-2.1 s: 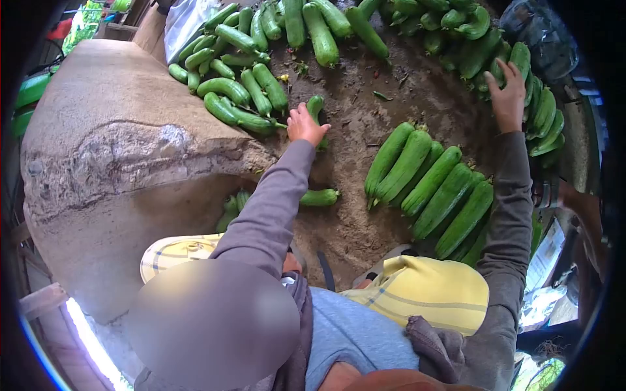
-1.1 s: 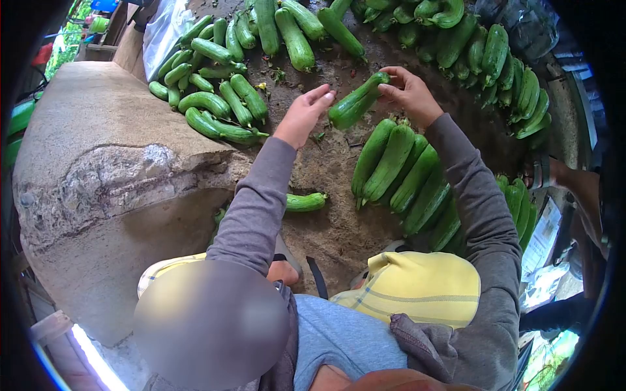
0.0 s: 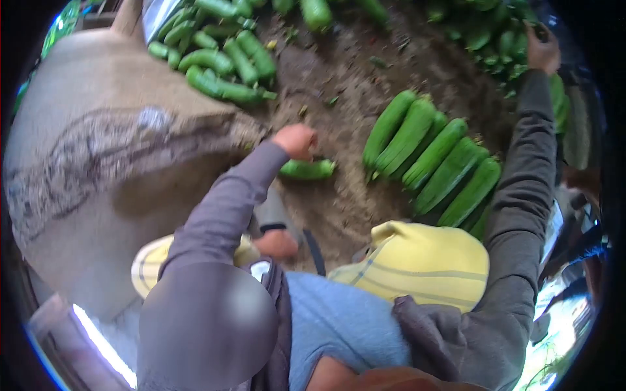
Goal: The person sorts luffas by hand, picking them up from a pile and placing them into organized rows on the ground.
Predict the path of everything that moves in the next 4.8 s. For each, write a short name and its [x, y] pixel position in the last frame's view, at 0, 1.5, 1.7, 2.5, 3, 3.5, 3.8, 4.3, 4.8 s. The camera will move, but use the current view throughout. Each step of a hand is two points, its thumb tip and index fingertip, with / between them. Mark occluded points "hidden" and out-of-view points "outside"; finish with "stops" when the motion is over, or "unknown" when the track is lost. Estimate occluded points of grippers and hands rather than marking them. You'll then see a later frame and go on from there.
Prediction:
plump ridged luffa: [306, 169] [366, 59] [364, 46] outside stops
straight green luffa: [217, 7] [217, 7] [217, 7] [217, 7] [212, 6] outside outside [540, 229] [560, 237]
long green luffa: outside outside outside outside outside outside outside outside [449, 7]
left hand: [306, 161]/[308, 146] [344, 51]/[381, 76] [308, 48]/[347, 65] [227, 45]/[221, 45] [233, 10]/[221, 22] outside outside outside [427, 42]/[433, 29]
right hand: [524, 23]/[537, 27] [412, 66]/[407, 50] [409, 45]/[400, 52] [408, 41]/[404, 34] [454, 107]/[455, 96] outside [415, 23]/[425, 25] [528, 237]/[537, 246] [469, 61]/[487, 56]

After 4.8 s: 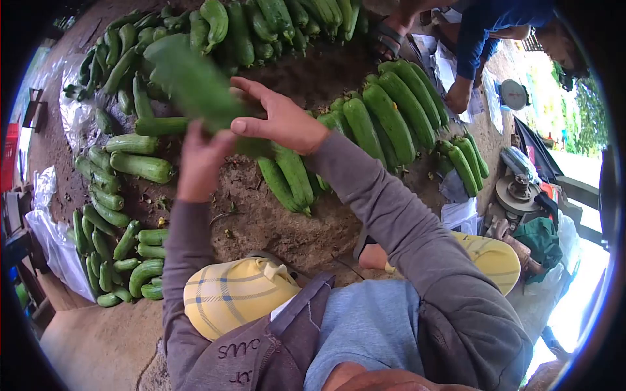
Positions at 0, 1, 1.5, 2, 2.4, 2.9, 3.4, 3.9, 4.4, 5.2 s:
long green luffa: [203, 93] [383, 85] hidden hidden hidden hidden hidden hidden hidden hidden
long light green luffa: [143, 166] [141, 169] [242, 171] [430, 82] [406, 76] hidden hidden hidden hidden hidden
pale green luffa: [132, 145] [132, 145] [132, 145] [132, 145] [132, 143] [159, 169] [414, 65] [422, 83] [411, 89] hidden
thick green luffa: hidden [101, 180] [101, 180] [101, 180] [101, 180] [101, 180] [101, 180] [101, 180] [96, 178] [142, 140]
left hand: [222, 133]/[215, 112] [150, 168]/[151, 170] [196, 191]/[227, 162] [127, 173]/[119, 180] [139, 137]/[138, 150] [153, 200]/[152, 173] [116, 162]/[102, 166] [112, 169]/[92, 184] [119, 182]/[97, 177] [61, 217]/[88, 148]
right hand: [250, 115]/[256, 79] [385, 96]/[392, 74] [271, 161]/[238, 152] [431, 95]/[439, 86] [405, 78]/[405, 56] [200, 165]/[155, 164] [420, 93]/[434, 75] [436, 89]/[439, 83] [419, 79]/[417, 59] [267, 95]/[124, 46]

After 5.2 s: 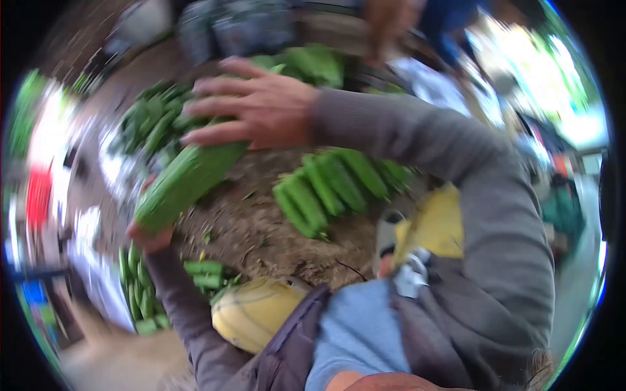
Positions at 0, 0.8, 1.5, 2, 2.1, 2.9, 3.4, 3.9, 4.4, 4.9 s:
thick green luffa: [194, 174] [486, 167] hidden hidden hidden hidden hidden hidden hidden hidden
slender green luffa: [197, 281] [197, 281] [197, 281] [197, 281] [197, 281] [191, 279] [227, 195] [268, 168] [315, 190] [304, 202]
stout green luffa: [197, 271] [197, 271] [197, 271] [197, 271] [197, 271] [197, 271] [237, 201] [270, 166] [319, 188] [329, 175]
left hand: [134, 218]/[155, 180] [191, 248]/[183, 240] [177, 278]/[180, 286] [211, 260]/[184, 277] [213, 261]/[186, 279] [206, 265]/[190, 279] [257, 229]/[226, 207] [277, 214]/[257, 188] [244, 222]/[238, 214] [274, 220]/[273, 214]
right hand: [254, 144]/[194, 129] [476, 167]/[478, 171] [464, 117]/[470, 113] [323, 115]/[301, 100] [298, 159]/[274, 147] [244, 167]/[242, 163] [240, 219]/[239, 205] [277, 170]/[266, 166] [328, 198]/[318, 190] [330, 185]/[328, 180]

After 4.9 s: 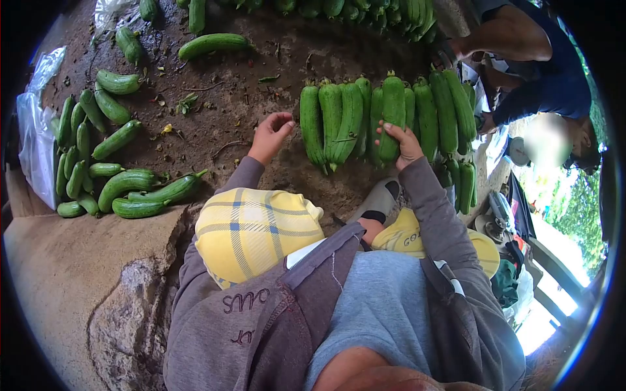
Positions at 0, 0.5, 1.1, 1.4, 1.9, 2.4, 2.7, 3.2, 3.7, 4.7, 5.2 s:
stout green luffa: [392, 117] [349, 123] outside outside outside hidden hidden hidden hidden hidden hidden
dark green stemmed luffa: [170, 191] [170, 191] [170, 191] [170, 191] [170, 191] [166, 196] [140, 182] [398, 23] [513, 131] hidden hidden
long curved luffa: [124, 182] [124, 182] [124, 182] [124, 182] [124, 182] [124, 182] [124, 182] [124, 182] [113, 187] outside [487, 191]
left hand: [290, 123]/[290, 116] [319, 148]/[330, 132] [264, 108]/[256, 91] [264, 107]/[255, 91] [259, 109]/[250, 95] [182, 173]/[180, 170] [173, 159]/[145, 146] [124, 136]/[107, 159] [128, 151]/[129, 171] [401, 45]/outside [417, 92]/[454, 78]
right hand: [385, 127]/[381, 120] [339, 142]/[349, 127] outside outside outside [369, 71]/[360, 50] [287, 82]/[275, 79] [402, 53]/[393, 44] [497, 151]/[500, 144] [526, 125]/[512, 95] [496, 213]/[492, 203]

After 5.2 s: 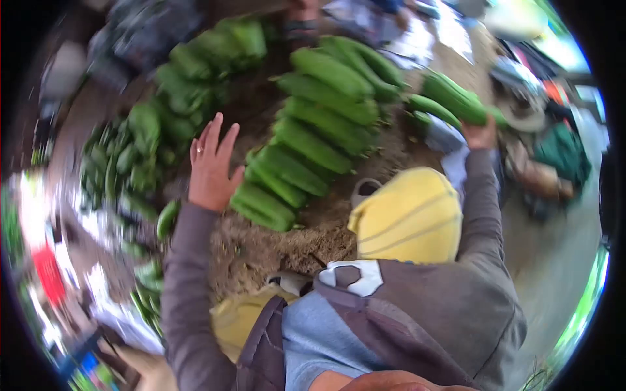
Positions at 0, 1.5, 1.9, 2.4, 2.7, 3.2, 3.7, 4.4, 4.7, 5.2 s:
thick bent luffa: hidden [141, 318] [151, 203] [181, 177] [221, 154] [247, 195] stops
straight green luffa: [175, 298] [175, 298] [175, 298] [176, 299] [179, 298] [180, 296] [203, 227] [269, 186] stops
glossy dark green luffa: [208, 326] [208, 326] [208, 326] [208, 326] [208, 326] [208, 326] [208, 326] [203, 322] [207, 318] [168, 283]
left hand: [237, 170]/[235, 126] [139, 307]/[136, 320] [156, 255]/[139, 258] [192, 294]/[175, 290] [190, 289]/[174, 289] [174, 289]/[180, 301] [215, 254]/[199, 228] [207, 300]/[203, 321] [214, 304]/[215, 322] [182, 293]/[171, 273]
right hand: [488, 114]/[478, 105] [130, 220]/[132, 204] [144, 192]/[147, 197] [182, 178]/[186, 174] [221, 162]/[227, 135] [255, 193]/[254, 168] [207, 226]/[209, 208] [284, 183]/[281, 159] [273, 170]/[267, 156] [188, 247]/[188, 238]

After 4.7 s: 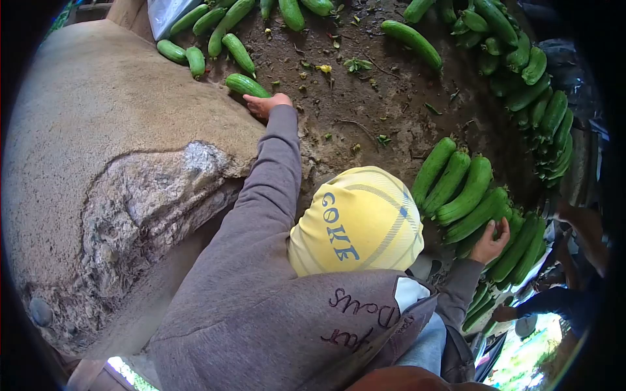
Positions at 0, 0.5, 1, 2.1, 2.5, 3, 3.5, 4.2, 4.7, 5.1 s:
glossy dark green luffa: [249, 88] [378, 65] [452, 133] [539, 204] [571, 144] [566, 139] [569, 153] stops
small light green luffa: [239, 54] [239, 54] [239, 54] [239, 54] [247, 49] [241, 49] [459, 50] outside stops
pale tapered luffa: [317, 5] [317, 5] [317, 5] [317, 5] [317, 5] [317, 5] [317, 5] [317, 5] outside outside
left hand: [274, 95]/[243, 99] [358, 85]/[385, 65] [434, 154]/[453, 144] [297, 46]/[283, 37] [279, 58]/[261, 56] [261, 46]/[250, 56] [428, 71]/[439, 65] [366, 92]/[355, 55] outside [323, 2]/outside
right hand: [493, 223]/[504, 219] [465, 140]/[461, 128] [459, 148]/[458, 133] [541, 209]/[540, 202] [564, 156]/[571, 156] [573, 154]/[575, 148] [447, 64]/[439, 61] [438, 32]/[444, 24] [420, 82]/[445, 63] [422, 86]/[445, 63]

